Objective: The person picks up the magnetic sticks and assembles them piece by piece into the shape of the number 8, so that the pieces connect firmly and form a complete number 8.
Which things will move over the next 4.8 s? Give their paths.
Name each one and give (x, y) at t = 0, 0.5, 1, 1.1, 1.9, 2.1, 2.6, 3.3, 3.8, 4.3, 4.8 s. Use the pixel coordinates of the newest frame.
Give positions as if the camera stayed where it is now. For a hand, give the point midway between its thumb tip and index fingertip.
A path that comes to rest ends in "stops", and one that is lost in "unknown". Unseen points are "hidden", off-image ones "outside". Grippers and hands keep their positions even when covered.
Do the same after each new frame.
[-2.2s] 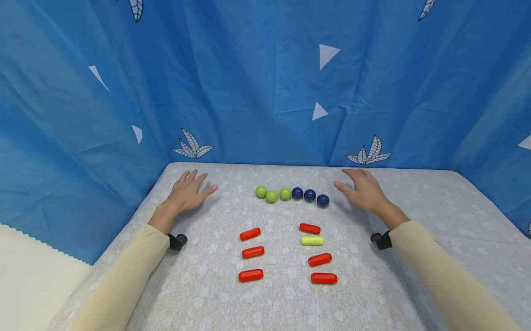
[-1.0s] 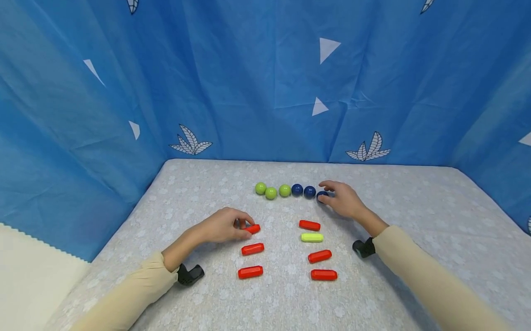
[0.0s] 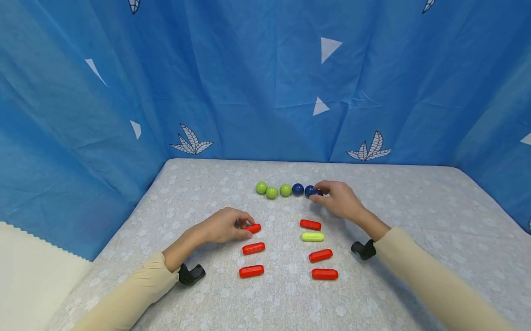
dark blue magnetic ball: (316, 195) (294, 207) (291, 213) stops
red magnetic stick: (251, 229) (251, 229) (252, 229) (252, 229) (272, 214) stops
left hand: (252, 234) (252, 234) (253, 234) (253, 234) (271, 217) (273, 217) (274, 218) (274, 213) (263, 186) (261, 188) (255, 194)
right hand: (312, 196) (289, 208) (286, 215) (286, 215) (287, 217) stops

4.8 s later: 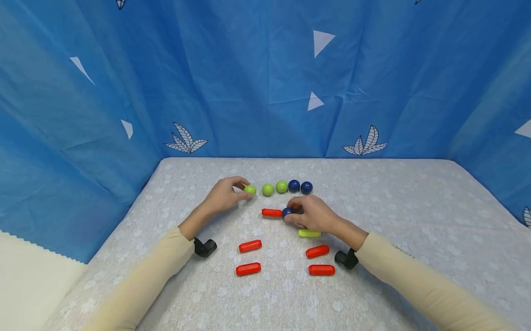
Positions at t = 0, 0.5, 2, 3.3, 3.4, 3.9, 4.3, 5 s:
green magnetic ball: (250, 191) (255, 209) stops
red magnetic stick: (250, 246) (250, 246) (250, 246) (251, 246) (252, 244) (249, 224) (248, 223) (253, 226)
left hand: (250, 192) (254, 209) (255, 229) (250, 251) (251, 248) (247, 224) (248, 222) (253, 224)

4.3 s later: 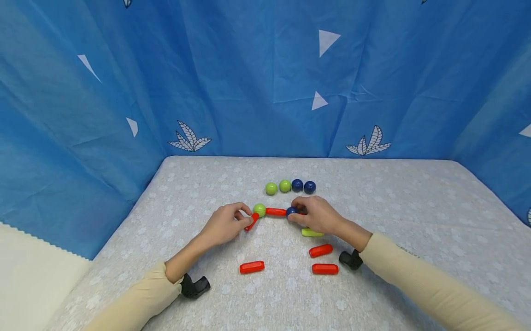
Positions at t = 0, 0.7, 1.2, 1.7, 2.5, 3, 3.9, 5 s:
green magnetic ball: (271, 188) (271, 188) (271, 188) (271, 188) (272, 188) (271, 189) (263, 198) (255, 244)
left hand: (252, 220) (257, 223) (257, 219) (263, 192) (272, 187) (271, 188) (263, 198) (257, 246)

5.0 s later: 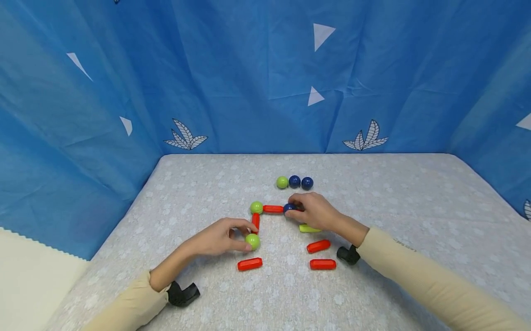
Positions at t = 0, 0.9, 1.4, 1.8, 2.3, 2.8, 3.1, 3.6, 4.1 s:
yellow-green magnetic stick: (310, 229) (310, 229) (310, 229) (310, 229) (310, 229) (310, 229) (309, 227) (309, 227) (286, 234)
right hand: (286, 212) (287, 212) (287, 212) (286, 212) (288, 209) (307, 227) (312, 233) (312, 232) (289, 239)

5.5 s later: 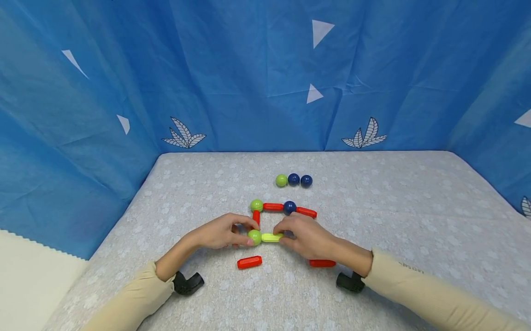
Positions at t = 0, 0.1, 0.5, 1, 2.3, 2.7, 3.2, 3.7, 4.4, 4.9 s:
dark blue magnetic ball: (306, 181) (306, 181) (306, 181) (306, 181) (307, 182) (308, 181) (304, 205) (294, 231) (292, 239) (292, 239)
right hand: (275, 241) (277, 233) (299, 190) (307, 180) (308, 182) (310, 181) (306, 206) (295, 234) (292, 242) (293, 242)

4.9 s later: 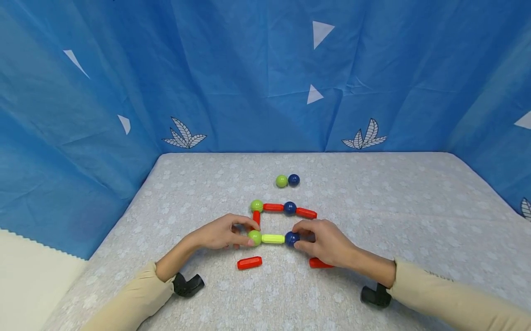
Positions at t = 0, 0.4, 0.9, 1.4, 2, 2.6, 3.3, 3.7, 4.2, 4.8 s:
red magnetic stick: (306, 213) (306, 213) (306, 214) (301, 217) (295, 224) stops
left hand: (257, 240) (256, 241) (256, 240) (256, 240) (255, 240) (256, 240) (256, 240) (256, 240) (251, 241) (253, 260)
right hand: (293, 243) (303, 221) (306, 218) (301, 219) (291, 222) (286, 225) (287, 226) (287, 243) stops

